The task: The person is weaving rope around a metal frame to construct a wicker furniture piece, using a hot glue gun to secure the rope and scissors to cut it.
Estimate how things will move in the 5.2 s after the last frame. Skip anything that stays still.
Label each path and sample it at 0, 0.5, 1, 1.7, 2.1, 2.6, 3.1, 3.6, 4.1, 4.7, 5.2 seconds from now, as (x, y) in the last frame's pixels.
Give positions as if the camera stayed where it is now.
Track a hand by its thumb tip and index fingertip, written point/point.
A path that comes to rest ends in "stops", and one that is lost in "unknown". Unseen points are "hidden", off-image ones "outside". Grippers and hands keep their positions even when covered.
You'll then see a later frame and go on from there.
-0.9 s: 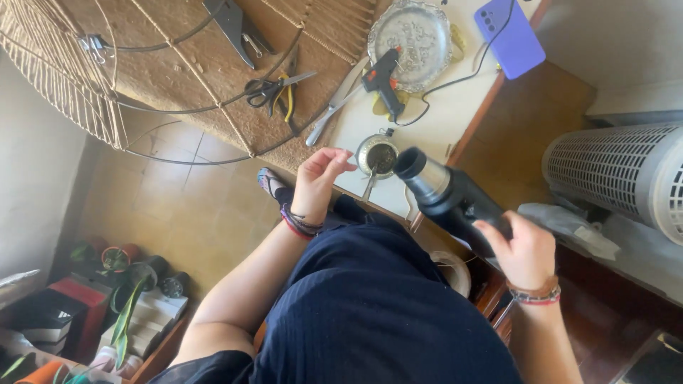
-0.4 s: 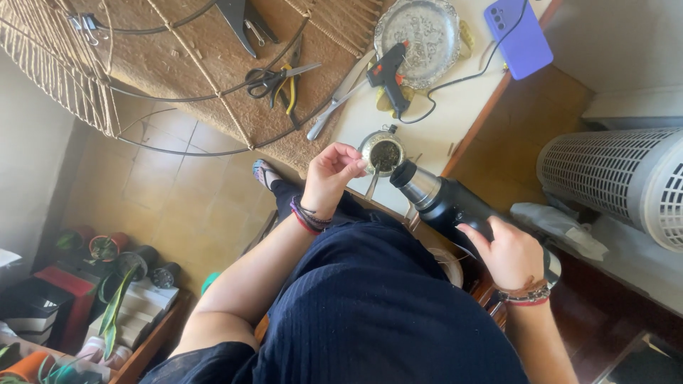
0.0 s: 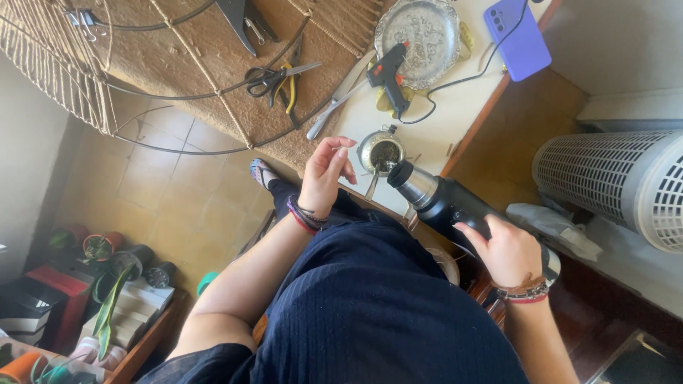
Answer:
black and steel thermos: (459, 212) (458, 215) (457, 208) (491, 128) (497, 125) (490, 137) (491, 137) (487, 140) (476, 143) stops
metal-rimmed mate cup with straw: (381, 154) (383, 156) (392, 158) (404, 192) (465, 295) (488, 363) (480, 357) (484, 325) (378, 160) (397, 160) (397, 160)
loose strand of tan rope: (110, 45) (110, 45) (110, 45) (110, 45) (110, 45) (110, 45) (110, 45) (110, 45) (110, 45) (110, 45) outside
left hand: (343, 150)/(350, 143) (379, 182)/(381, 128) (401, 188)/(395, 130) (425, 235)/(385, 142) (481, 358)/(435, 212) outside/(462, 265) outside/(457, 266) outside/(463, 240) (377, 183)/(374, 133) (347, 164)/(352, 148) outside
right hand: (461, 230)/(486, 230) (462, 234)/(485, 229) (478, 233)/(494, 240) (541, 165)/(522, 178) (536, 164)/(517, 178) (514, 169)/(514, 173) (495, 165)/(516, 165) (496, 168)/(528, 173) (456, 206)/(476, 200) (370, 207)/(363, 194) (87, 93)/(83, 79)

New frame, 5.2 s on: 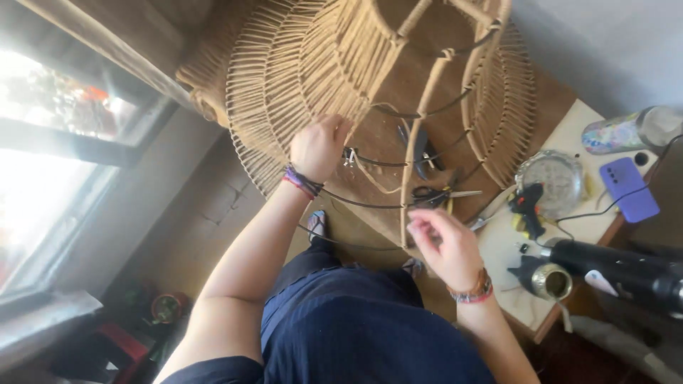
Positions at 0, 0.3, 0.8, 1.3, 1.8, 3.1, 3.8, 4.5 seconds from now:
loose strand of tan rope: (376, 107) (375, 127) (360, 145) (330, 231) (322, 198) (333, 158) (363, 141) (358, 134)
left hand: (349, 125)/(343, 127) (351, 99)/(361, 101) (304, 148)/(328, 184) (367, 95)/(388, 110) (371, 100)/(383, 114) (367, 95)/(370, 105) (340, 147)/(348, 154) (329, 138)/(342, 146)
right hand: (413, 227)/(410, 217) (400, 128)/(410, 110) (389, 83)/(387, 86) (357, 157)/(357, 156) (343, 165)/(351, 166) (343, 151)/(350, 154) (370, 122)/(369, 120) (368, 115)/(371, 112)

